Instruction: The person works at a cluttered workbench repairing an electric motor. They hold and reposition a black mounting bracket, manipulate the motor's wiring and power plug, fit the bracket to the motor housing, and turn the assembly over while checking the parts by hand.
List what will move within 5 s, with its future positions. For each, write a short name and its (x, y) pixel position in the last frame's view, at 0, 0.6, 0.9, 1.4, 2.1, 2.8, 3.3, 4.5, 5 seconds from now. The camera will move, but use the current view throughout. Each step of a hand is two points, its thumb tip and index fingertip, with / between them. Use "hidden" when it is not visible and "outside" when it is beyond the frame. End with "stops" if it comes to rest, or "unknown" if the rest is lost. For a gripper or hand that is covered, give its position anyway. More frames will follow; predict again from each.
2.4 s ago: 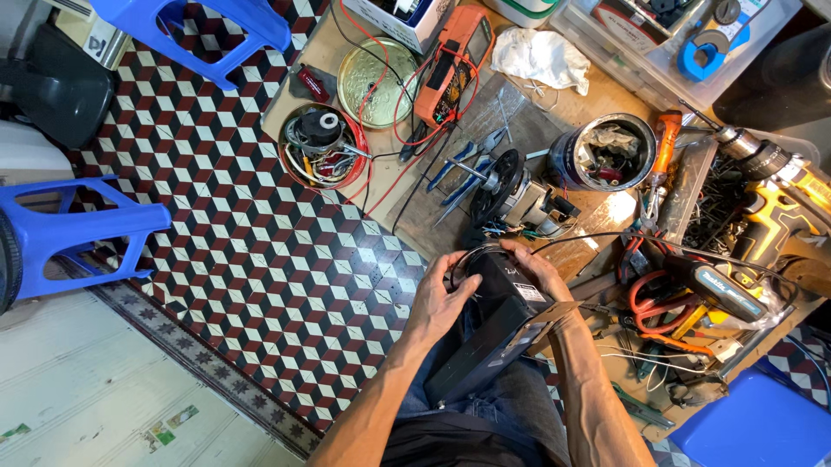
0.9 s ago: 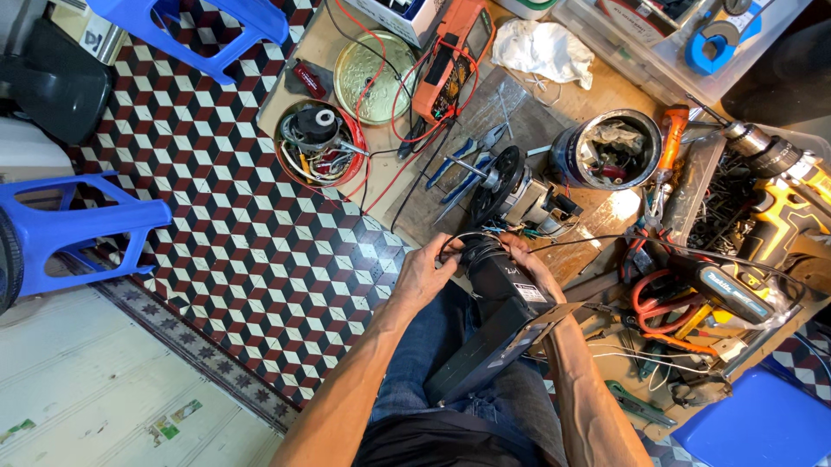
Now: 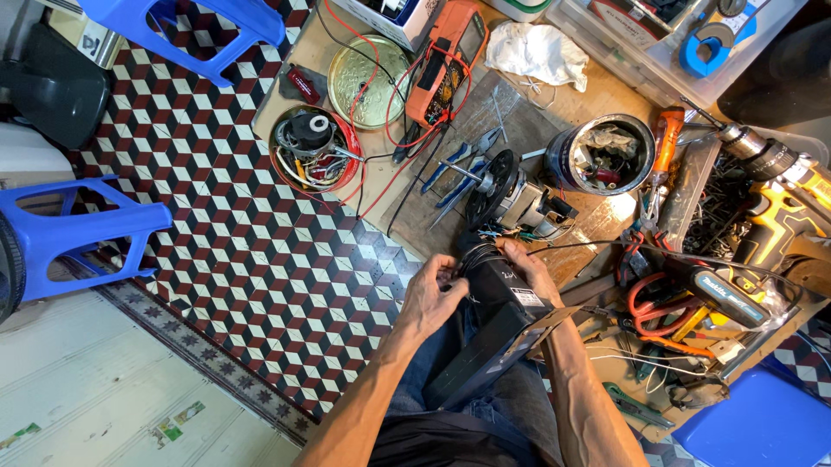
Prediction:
black power cord with white plug: (552, 248) (559, 249) (565, 251) (563, 251) (565, 255) (570, 251) (577, 258) (581, 277) (575, 267)
left hand: (465, 281)/(455, 265) (475, 280)/(465, 263) (478, 277)/(468, 263) (475, 281)/(468, 264) (489, 276)/(488, 260) (473, 276)/(473, 262) (479, 265)/(484, 262) (466, 275)/(472, 287) (467, 282)/(477, 287)
right hand: (510, 246)/(497, 249) (518, 245)/(507, 248) (540, 251)/(517, 250) (522, 257)/(509, 246) (532, 256)/(520, 253) (536, 248)/(515, 248) (541, 250)/(517, 256) (532, 281)/(515, 287) (528, 281)/(508, 285)

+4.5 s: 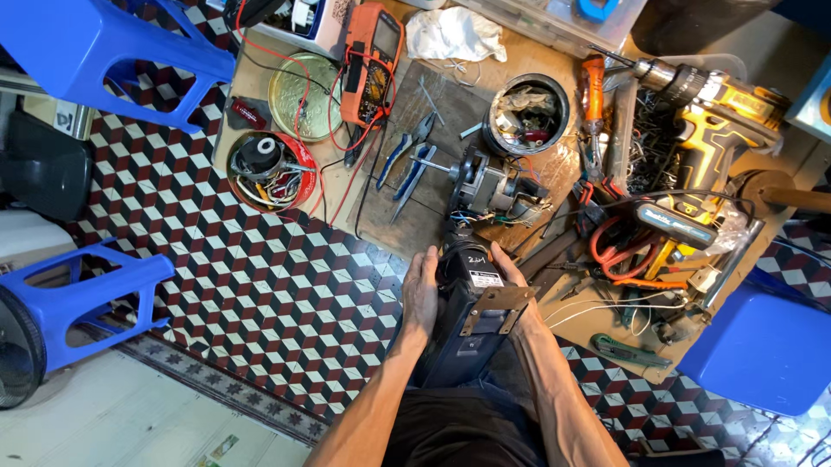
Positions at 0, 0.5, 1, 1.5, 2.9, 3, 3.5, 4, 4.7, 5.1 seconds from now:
black fan mounting bracket with motor: (470, 288) (473, 287) (494, 282) (501, 273) (506, 277) (505, 278) (506, 275) (507, 274) (516, 280) (516, 286)
black power cord with white plug: (539, 231) (533, 222) (533, 219) (541, 213) (559, 219) (557, 220) (559, 218) (561, 219) (500, 240) (500, 238)
left hand: (429, 252)/(440, 262) (432, 258)/(445, 262) (457, 276)/(458, 259) (466, 269)/(460, 259) (467, 232)/(468, 232) (465, 235)/(466, 233) (464, 253)/(462, 245) (468, 264)/(469, 257) (485, 253)/(481, 247) (491, 245)/(486, 247)
right hand: (497, 245)/(482, 254) (495, 246)/(478, 255) (517, 229)/(493, 231) (512, 234)/(508, 227) (525, 229)/(525, 239) (525, 228)/(523, 239) (530, 226)/(523, 233) (534, 225)/(519, 233) (552, 241)/(524, 247) (544, 259)/(532, 258)

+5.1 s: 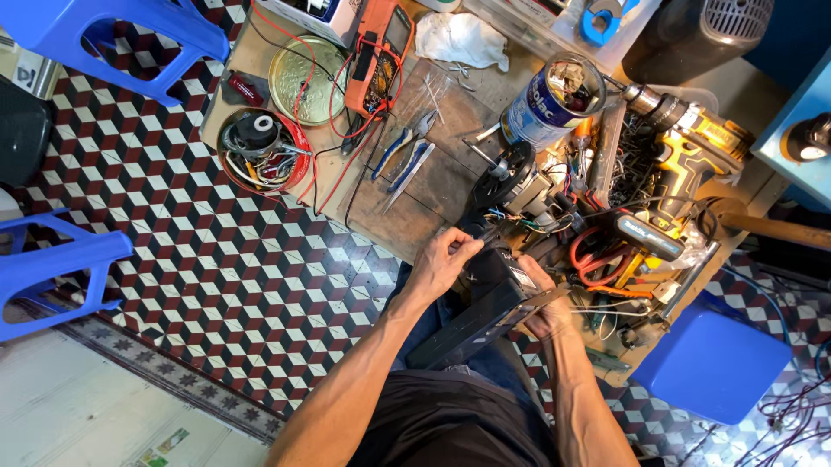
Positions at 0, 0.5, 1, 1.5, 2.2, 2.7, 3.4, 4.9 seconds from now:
black power cord with white plug: (486, 239) (455, 261) (482, 270) (486, 258) (487, 231) (482, 237) (483, 243) (494, 247)
left hand: (477, 244)/(471, 247) (450, 287)/(454, 279) (476, 290)/(469, 280) (472, 281)/(465, 272) (469, 233)/(466, 213) (466, 243)/(463, 231) (472, 258)/(475, 234) (482, 269)/(481, 241)
right hand: (523, 263)/(512, 261) (497, 296)/(491, 294) (527, 257)/(519, 258) (522, 246)/(509, 236) (521, 241)/(506, 237) (523, 240)/(505, 245) (530, 234)/(496, 236) (519, 251)/(499, 255)

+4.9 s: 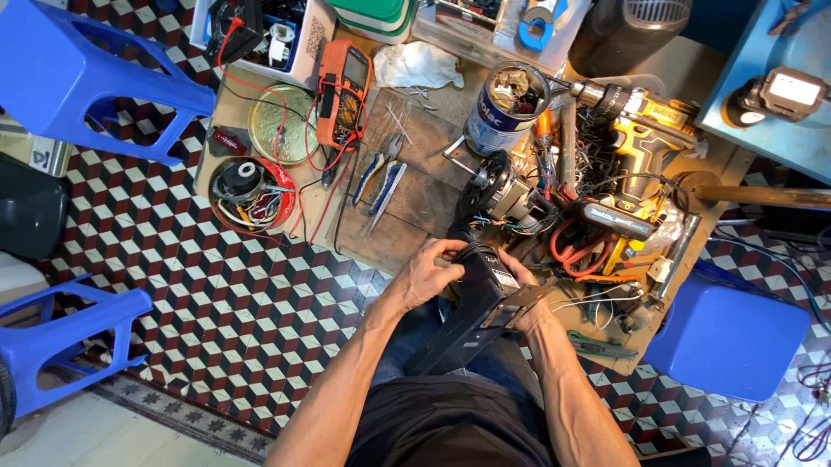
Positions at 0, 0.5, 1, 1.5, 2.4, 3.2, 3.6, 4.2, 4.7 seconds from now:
black fan mounting bracket with motor: (480, 288) (486, 294) (490, 290) (492, 292) (488, 306) (480, 301) (504, 310) (492, 319) (502, 319)
black power cord with white plug: (473, 249) (475, 252) (624, 232) (667, 304) (708, 368) (446, 419) (402, 418) (458, 315) (461, 310)
left hand: (463, 271)/(461, 245) (461, 268)/(454, 258) (465, 269)/(457, 255) (468, 273)/(463, 257) (466, 284)/(463, 273) (468, 277)/(458, 264) (477, 285)/(470, 279) (475, 292)/(472, 293) (461, 297)/(467, 301)
right hand: (501, 249)/(483, 257) (531, 264)/(512, 270) (616, 222)/(601, 223) (818, 332)/(783, 339) outside outside outside (444, 324)/(458, 328) (472, 308)/(463, 323)

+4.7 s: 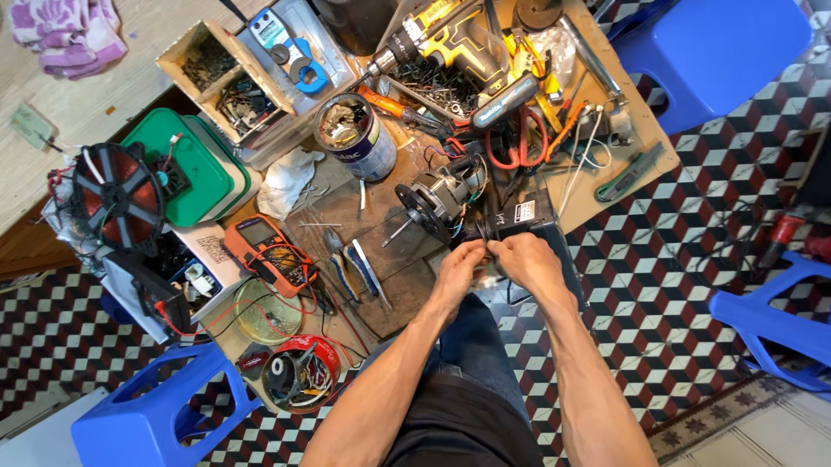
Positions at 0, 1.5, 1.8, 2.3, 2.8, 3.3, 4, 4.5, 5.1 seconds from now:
black fan mounting bracket with motor: (522, 223) (465, 230) (459, 237) (452, 222) (460, 227) (462, 231) (456, 235) (475, 232) (480, 230)
black power cord with white plug: (491, 254) (490, 239) (499, 243) (476, 221) (474, 211) (461, 208) (484, 182) (497, 184) (501, 185)
left hand: (480, 245)/(490, 243) (440, 209)/(459, 204) (436, 214)/(455, 211) (468, 217)/(449, 231) (429, 225)/(432, 219) (449, 237)/(436, 231) (455, 232)/(439, 226) (455, 222)/(447, 218) (442, 209)/(449, 214)
right hand: (492, 243)/(502, 259) (494, 218)/(518, 217) (510, 215)/(528, 222) (469, 189)/(454, 178) (472, 183)/(470, 185) (464, 189)/(469, 189) (492, 187)/(494, 172) (503, 195)/(503, 177) (507, 191)/(506, 183)

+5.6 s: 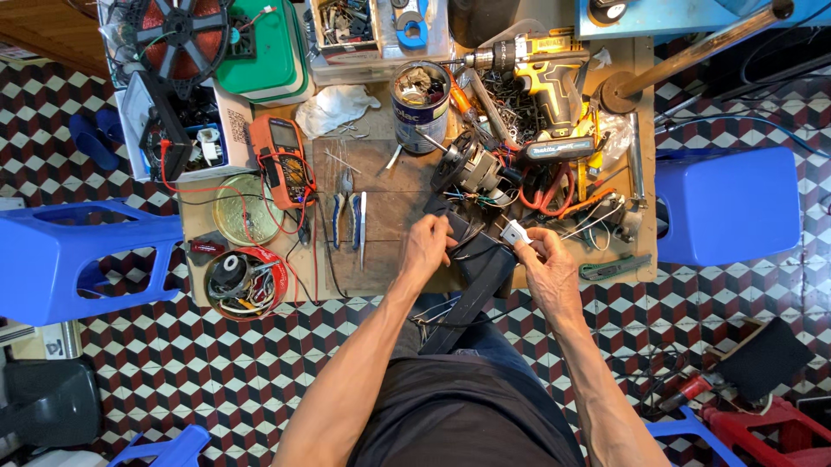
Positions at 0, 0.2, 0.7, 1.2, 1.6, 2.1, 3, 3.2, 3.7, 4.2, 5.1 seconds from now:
black fan mounting bracket with motor: (480, 259) (482, 258) (477, 257) (482, 256) (480, 255) (484, 262) (479, 279) stops
black power cord with white plug: (514, 235) (513, 230) (506, 220) (625, 258) (526, 288) (624, 337) (384, 289) (389, 294) (342, 282) (394, 319) (394, 324)
left hand: (447, 216)/(451, 231) (440, 230)/(441, 232) (448, 232)/(449, 233) (445, 226)/(450, 230) (448, 224)/(452, 228) (446, 229)/(447, 234) (387, 297)/(387, 307) (391, 299)/(399, 308) (395, 246)/(413, 258) (412, 340)/(403, 342) (395, 354)/(397, 356)
right hand: (518, 243)/(520, 235) (516, 238)/(523, 229) (513, 226)/(514, 226) (646, 243)/(644, 229) (529, 288)/(526, 284) (649, 328)/(636, 319) (415, 421)/(440, 409) (376, 359)/(400, 339) (385, 392)/(388, 384) (363, 418)/(364, 418) (420, 353)/(428, 349)

